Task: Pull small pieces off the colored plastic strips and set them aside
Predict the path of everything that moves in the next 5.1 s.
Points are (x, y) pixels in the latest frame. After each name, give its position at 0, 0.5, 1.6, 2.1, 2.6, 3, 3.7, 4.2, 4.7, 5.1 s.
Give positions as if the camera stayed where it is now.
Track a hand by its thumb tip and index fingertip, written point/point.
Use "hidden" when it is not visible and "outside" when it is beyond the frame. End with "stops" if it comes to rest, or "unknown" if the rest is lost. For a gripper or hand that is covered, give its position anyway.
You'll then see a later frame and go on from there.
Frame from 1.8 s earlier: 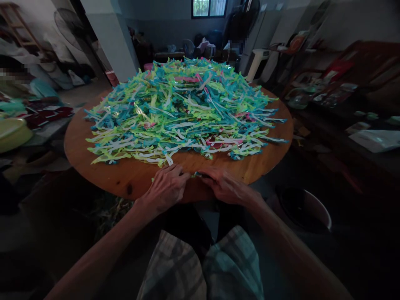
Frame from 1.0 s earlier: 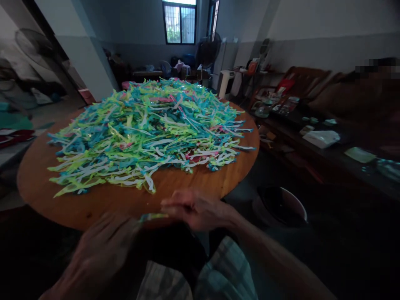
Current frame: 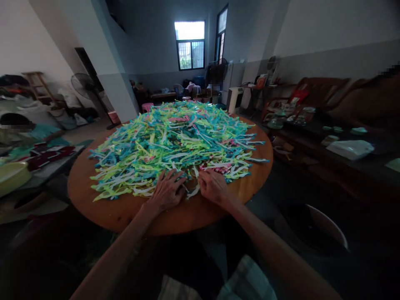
small dark threading tool: hidden hidden hidden hidden (210, 193) (225, 194) (229, 199) (235, 204) (234, 207) (232, 209)
lime and white plastic strip: (194, 190) (194, 190) (181, 204) hidden hidden hidden (201, 203) (216, 216) (217, 206) (215, 208)
left hand: (183, 188)/(187, 179) (173, 189)/(179, 182) (189, 179)/(184, 182) unknown
right hand: (200, 180)/(199, 180) (193, 175)/(190, 177) (211, 201)/(208, 199) unknown

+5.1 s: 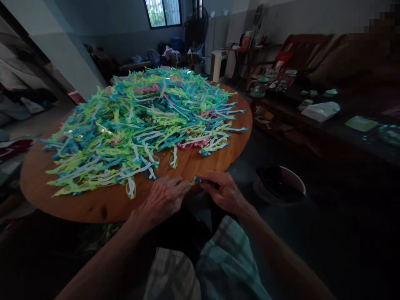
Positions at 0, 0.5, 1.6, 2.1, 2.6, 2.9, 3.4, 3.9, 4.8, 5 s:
small dark threading tool: (206, 182) (203, 186) hidden hidden hidden hidden hidden hidden (195, 179) (195, 179)
lime and white plastic strip: (174, 157) (174, 157) (174, 157) (173, 165) (187, 177) (188, 183) (182, 181) (176, 183) (181, 179) (181, 180)
blue and white plastic strip: hidden hidden hidden hidden hidden (206, 149) (171, 162) stops
left hand: (184, 188)/(189, 187) (182, 189)/(184, 194) unknown
right hand: (202, 184)/(195, 179) (198, 188)/(190, 183) (156, 182)/(158, 180) (188, 185)/(180, 180) (214, 157)/(208, 154) (199, 168)/(194, 166) (196, 157)/(192, 153) (196, 159)/(194, 158) (189, 182)/(181, 178) (189, 183)/(181, 179)

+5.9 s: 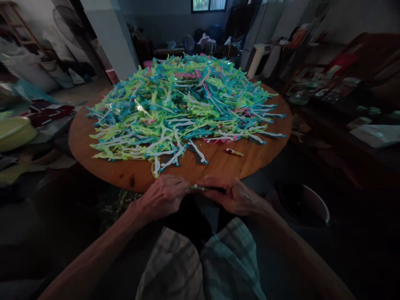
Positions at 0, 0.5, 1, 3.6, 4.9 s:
small dark threading tool: (211, 189) hidden hidden hidden (229, 157)
lime and white plastic strip: (193, 188) (141, 220) hidden hidden hidden
pink and white plastic strip: (222, 139) (222, 139) (222, 139) (214, 140) (217, 155)
left hand: (181, 187)/(181, 197) (122, 236)/(129, 233) (180, 178)/(192, 166) (187, 159)/(193, 150) (211, 158)/(212, 162)
right hand: (202, 192)/(192, 190) (194, 184)/(192, 175) (204, 169)/(200, 168) (231, 138)/(227, 141) (231, 160)/(228, 161)

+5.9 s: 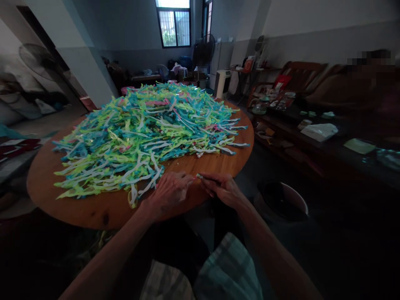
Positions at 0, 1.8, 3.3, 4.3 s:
small dark threading tool: (208, 178) hidden hidden (191, 185)
blue and white plastic strip: hidden (155, 166) (155, 166) (161, 197)
right hand: (203, 180)/(196, 179) (204, 161)/(199, 157) (181, 184)/(176, 183) (188, 189)/(181, 181)

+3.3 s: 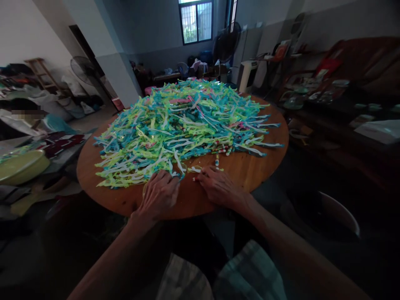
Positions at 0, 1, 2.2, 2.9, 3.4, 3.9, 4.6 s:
small dark threading tool: hidden (215, 185) (222, 214) (224, 214) (224, 212) (233, 207) (234, 209)
blue and white plastic strip: (179, 163) (183, 194) (184, 193) (181, 193) (210, 206) (217, 201) (219, 203)
left hand: (176, 182)/(177, 186) (182, 216)/(189, 196) (204, 215)/(209, 214) (207, 212)/(212, 210) (208, 208)/(211, 210) (219, 205)/(220, 206) (218, 206)/(223, 209)
right hand: (203, 183)/(198, 181) (212, 189)/(204, 180) (221, 217)/(212, 208) (222, 217)/(214, 207) (223, 216)/(214, 210) (232, 208)/(222, 203) (235, 209)/(224, 205)

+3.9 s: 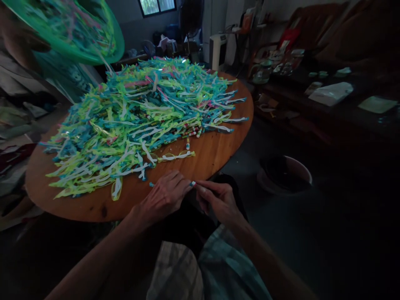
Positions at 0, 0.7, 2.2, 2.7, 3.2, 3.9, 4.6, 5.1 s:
small dark threading tool: (201, 187) (203, 189) (189, 191) hidden hidden (205, 151) (211, 156) (207, 162)
blue and white plastic strip: (189, 185) (192, 186) (177, 192) (27, 253) hidden hidden hidden hidden
lime and white plastic strip: (176, 157) (176, 157) (176, 157) (176, 157) (176, 157) (179, 160) (191, 159) (191, 162)
left hand: (189, 189)/(191, 189) (188, 189)/(194, 191) (173, 195)/(175, 201) (13, 276)/(22, 260) (43, 238)/(38, 225) (180, 155)/(180, 152) (185, 163)/(186, 163) (185, 167)/(189, 170)
right hand: (199, 188)/(192, 185) (202, 188)/(194, 187) (195, 189)/(190, 200) unknown

